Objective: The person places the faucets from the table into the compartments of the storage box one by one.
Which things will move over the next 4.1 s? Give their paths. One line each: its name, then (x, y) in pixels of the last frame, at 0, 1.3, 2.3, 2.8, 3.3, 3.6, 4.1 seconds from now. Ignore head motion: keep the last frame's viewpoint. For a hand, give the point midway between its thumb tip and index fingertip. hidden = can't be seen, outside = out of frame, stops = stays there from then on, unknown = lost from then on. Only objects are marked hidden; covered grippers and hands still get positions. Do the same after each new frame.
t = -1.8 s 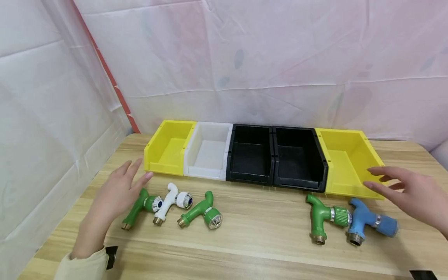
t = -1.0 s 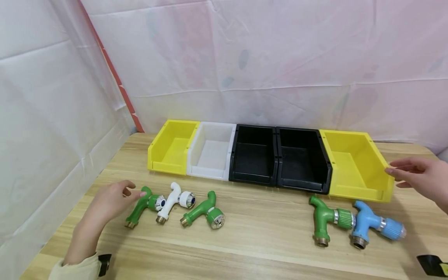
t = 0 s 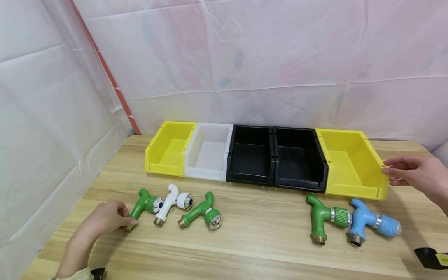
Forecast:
small green faucet with blue-dot cap: (145, 202) (143, 197) (148, 174) (155, 162) (160, 154) (163, 149) (164, 142)
left hand: (135, 223) (134, 221) (145, 196) (154, 184) (160, 175) (161, 168) (164, 160)

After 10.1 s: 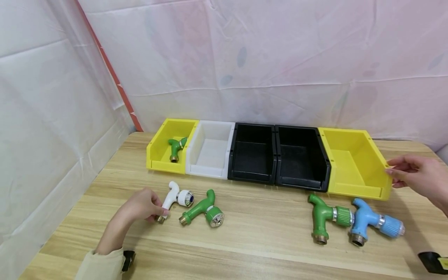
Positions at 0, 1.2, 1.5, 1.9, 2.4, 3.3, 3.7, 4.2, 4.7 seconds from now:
white faucet: (172, 196) (168, 185) (168, 181) (171, 175) (177, 168) (187, 156) (191, 151) (197, 147) (206, 142)
left hand: (168, 218) (165, 209) (166, 205) (169, 199) (177, 192) (187, 178) (193, 174) (201, 168) (210, 161)

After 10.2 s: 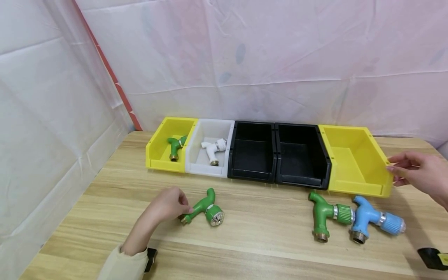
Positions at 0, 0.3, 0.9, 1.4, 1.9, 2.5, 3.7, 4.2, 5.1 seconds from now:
green faucet with ribbed knob: (206, 204) (206, 204) (206, 204) (206, 203) (205, 198) (206, 183) (208, 165) (214, 158) (236, 150)
left hand: (194, 215) (194, 218) (196, 221) (197, 222) (197, 218) (200, 205) (207, 188) (214, 181) (239, 171)

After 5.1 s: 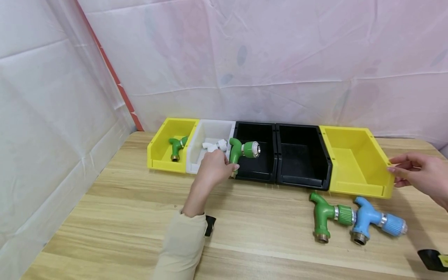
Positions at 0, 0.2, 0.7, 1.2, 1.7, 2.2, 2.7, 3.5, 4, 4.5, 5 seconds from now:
green faucet with ribbed knob: (237, 150) (242, 149) (252, 143) (254, 142) (254, 145) (252, 145) (252, 150) stops
left hand: (240, 171) (246, 169) (259, 163) (263, 158) (263, 157) (262, 156) (261, 155) (261, 159) (248, 154) (218, 153) (185, 156)

